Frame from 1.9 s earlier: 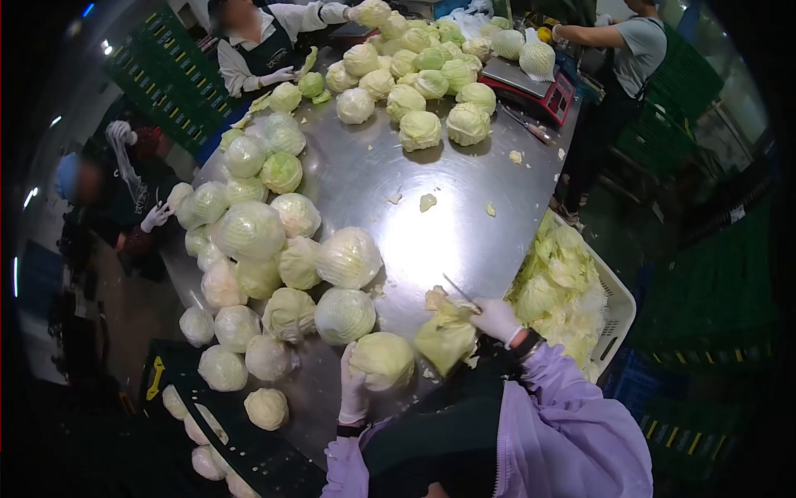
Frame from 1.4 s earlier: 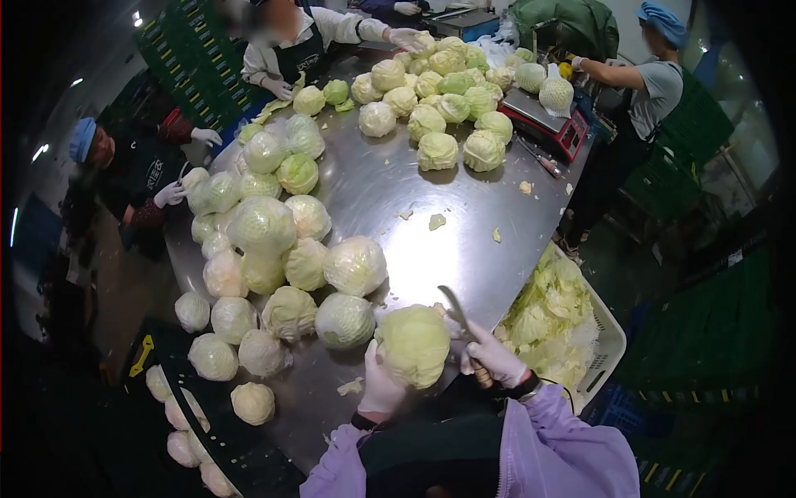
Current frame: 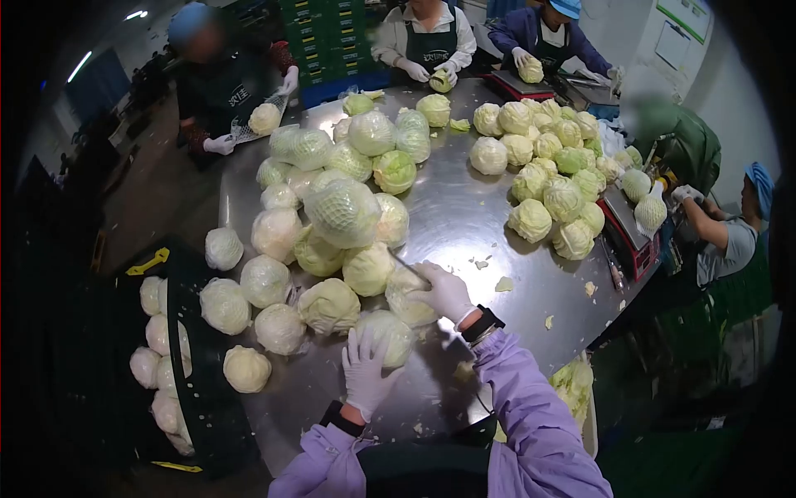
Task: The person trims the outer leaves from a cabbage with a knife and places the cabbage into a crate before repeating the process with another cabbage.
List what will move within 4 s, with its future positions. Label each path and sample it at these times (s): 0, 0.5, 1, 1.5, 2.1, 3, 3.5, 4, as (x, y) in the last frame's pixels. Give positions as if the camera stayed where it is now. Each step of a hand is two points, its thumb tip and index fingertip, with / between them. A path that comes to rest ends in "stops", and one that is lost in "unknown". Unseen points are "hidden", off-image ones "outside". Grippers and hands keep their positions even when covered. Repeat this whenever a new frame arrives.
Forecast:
curved knife: (417, 273) (552, 400) (525, 398) (540, 428) (550, 451) (478, 357) (467, 333) (458, 344)
large pale cabbage: (328, 306) (328, 306) (328, 306) (328, 306) (328, 306) (332, 306) (314, 297) (351, 321)
plastic-wrapped whitish cabbage: (412, 295) (432, 315) stops
white plastic basket of leaves: (568, 398) (568, 398) (568, 398) (547, 420) (542, 417) (556, 418) stops
left hand: (403, 370)/(385, 337) (391, 366)/(380, 328) (445, 411)/(450, 379) (492, 386)/(493, 362) (539, 441)/(544, 427) (344, 331)/(330, 289) (297, 311)/(295, 288) (372, 354)/(357, 317)
right hand: (413, 292)/(420, 263) (537, 410)/(546, 394) (511, 405)/(512, 395) (514, 399)/(520, 394) (543, 459)/(546, 451) (454, 375)/(477, 350) (446, 340)/(460, 324) (440, 349)/(449, 336)

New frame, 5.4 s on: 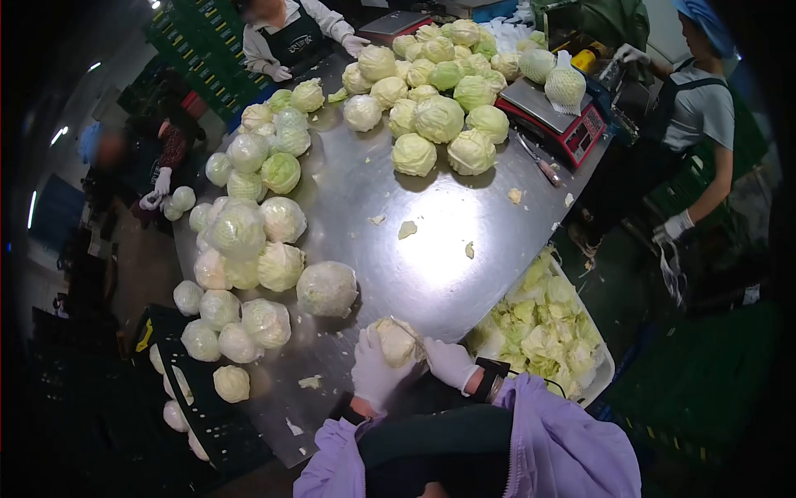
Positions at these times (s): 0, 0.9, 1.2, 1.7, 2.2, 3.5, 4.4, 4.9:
curved knife: (417, 336) (386, 349) (394, 332) (422, 317) (447, 329) (431, 345) (459, 342) (408, 349)
large pale cabbage: (394, 344) (355, 360) (358, 355) (362, 358) (344, 377) (395, 361) (361, 369) (373, 358)
left hand: (412, 362)/(374, 327) (387, 368)/(347, 327) (394, 362)/(355, 329) (382, 366)/(351, 332) (349, 384)/(326, 352) (414, 380)/(390, 340) (362, 375)/(348, 355) (396, 374)/(369, 331)
right hand: (433, 354)/(432, 350) (394, 364)/(401, 341) (400, 351)/(406, 335) (416, 334)/(422, 325) (434, 351)/(438, 338) (432, 355)/(435, 347) (446, 360)/(452, 357) (416, 371)/(424, 348)

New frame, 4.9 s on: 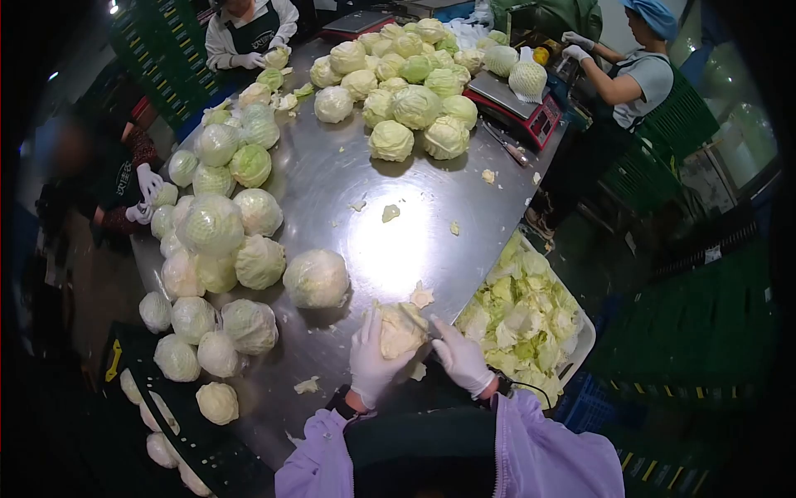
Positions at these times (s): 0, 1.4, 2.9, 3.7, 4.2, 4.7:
curved knife: (422, 324) (422, 291) (423, 307) (397, 315) (434, 309) (425, 305)
large pale cabbage: (398, 332) (366, 357) (364, 328) (353, 331) (337, 327) (353, 330)
left hand: (410, 353)/(377, 312) (369, 389)/(346, 345) (341, 337)/(361, 320) (371, 357)/(312, 329) (318, 347)/(313, 323) (362, 361)/(311, 327)
right hand: (434, 344)/(436, 320) (419, 302)/(426, 291) (412, 342)/(419, 316) (388, 348)/(386, 328) (414, 344)/(421, 340) (402, 339)/(406, 315)

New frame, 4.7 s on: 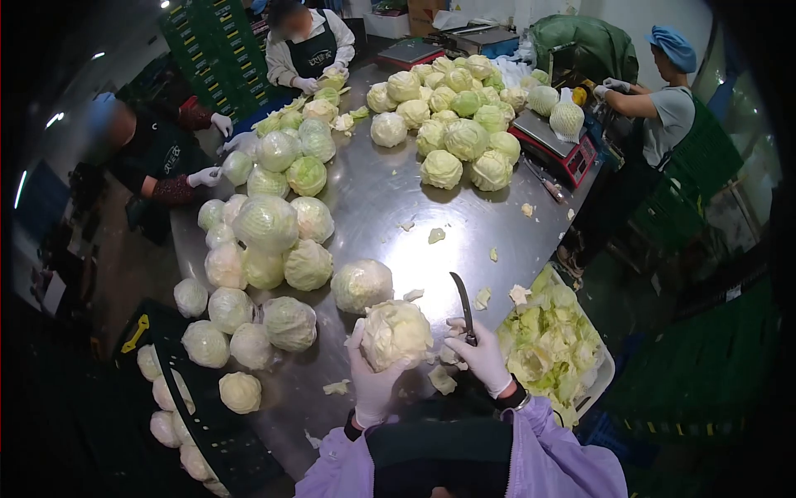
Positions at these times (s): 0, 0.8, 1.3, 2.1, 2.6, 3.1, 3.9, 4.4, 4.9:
curved knife: (466, 315) (469, 287) (523, 210) (467, 158) (429, 336) (452, 303) (438, 329) (447, 322) (412, 331)
large pale cabbage: (396, 335) (432, 343) (491, 201) hidden hidden (489, 116) stops
small cream cabbage: (240, 391) (240, 391) (240, 391) (240, 391) (235, 395) (353, 361) (421, 336) (417, 347) (408, 353)
left hand: (406, 358)/(363, 323) (413, 341)/(416, 318) (424, 271)/(423, 263) (316, 358)/(299, 365) (237, 390)/(217, 408) (317, 375)/(339, 348) (446, 347)/(404, 318) (426, 365)/(392, 335) (419, 359)/(382, 340)
right hand: (443, 344)/(448, 324) (463, 312)/(455, 299) (523, 184)/(501, 185) (463, 166)/(454, 169) (439, 351)/(432, 348) (454, 322)/(450, 310) (458, 350)/(457, 342) (456, 331)/(457, 330) (423, 341)/(418, 323)

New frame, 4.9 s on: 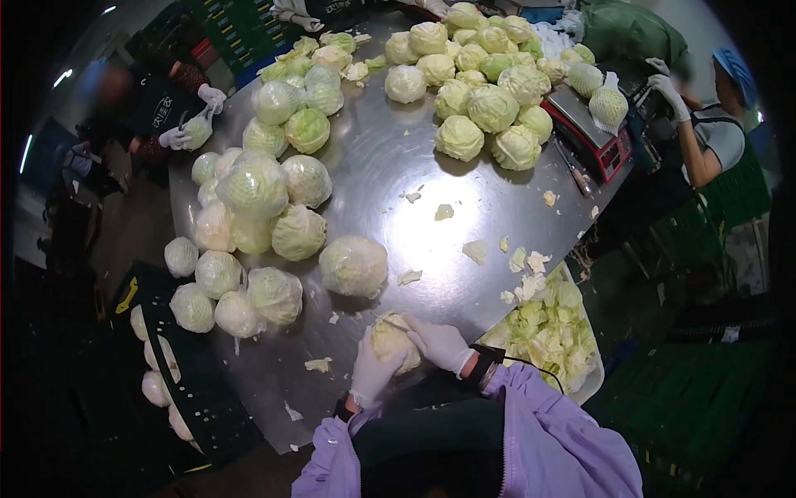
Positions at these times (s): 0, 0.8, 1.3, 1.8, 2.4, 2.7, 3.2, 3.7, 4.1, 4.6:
curved knife: (400, 324) (445, 292) (452, 301) (455, 299) (449, 290) (432, 287) (396, 312) (483, 303) (493, 289) (441, 293)
small cream cabbage: (394, 342) (417, 322) (423, 315) (417, 320) (417, 335) (396, 340) (404, 360) (369, 353) (419, 324) (429, 303)
left hand: (404, 354)/(368, 326) (423, 340)/(391, 307) (435, 333)/(392, 301) (421, 336)/(386, 306) (426, 358)/(386, 324) (420, 352)/(389, 326) (425, 372)/(387, 340) (365, 361)/(351, 336) (386, 320)/(421, 312) (445, 315)/(407, 284)
right hand: (410, 336)/(408, 314) (445, 310)/(455, 284) (449, 319)/(450, 303) (446, 320)/(442, 307) (439, 315)/(444, 311) (425, 314)/(426, 308) (395, 337)/(402, 312) (482, 307)/(488, 303) (485, 318)/(480, 296) (452, 303)/(450, 281)

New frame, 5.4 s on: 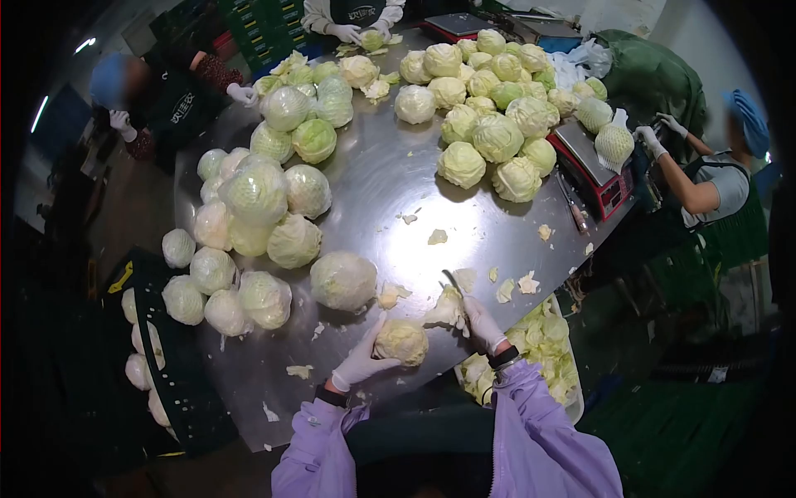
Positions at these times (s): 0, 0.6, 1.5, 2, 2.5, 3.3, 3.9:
curved knife: (460, 295) (436, 307) (432, 304) (471, 306) (460, 306) (472, 309) (456, 309)
small cream cabbage: (400, 342) (416, 333) (393, 341) (392, 322) (409, 312) (433, 322) (412, 328)
left hand: (401, 363)/(385, 316) (418, 352)/(409, 315) (398, 366)/(384, 317) (350, 322)/(393, 301) (396, 338)/(402, 301) (424, 367)/(388, 297) (412, 340)/(387, 305)
right hand: (462, 301)/(455, 300) (431, 318)/(437, 310) (426, 331)/(434, 310) (472, 332)/(468, 314) (432, 335)/(445, 302) (471, 324)/(441, 316) (448, 323)/(437, 315)

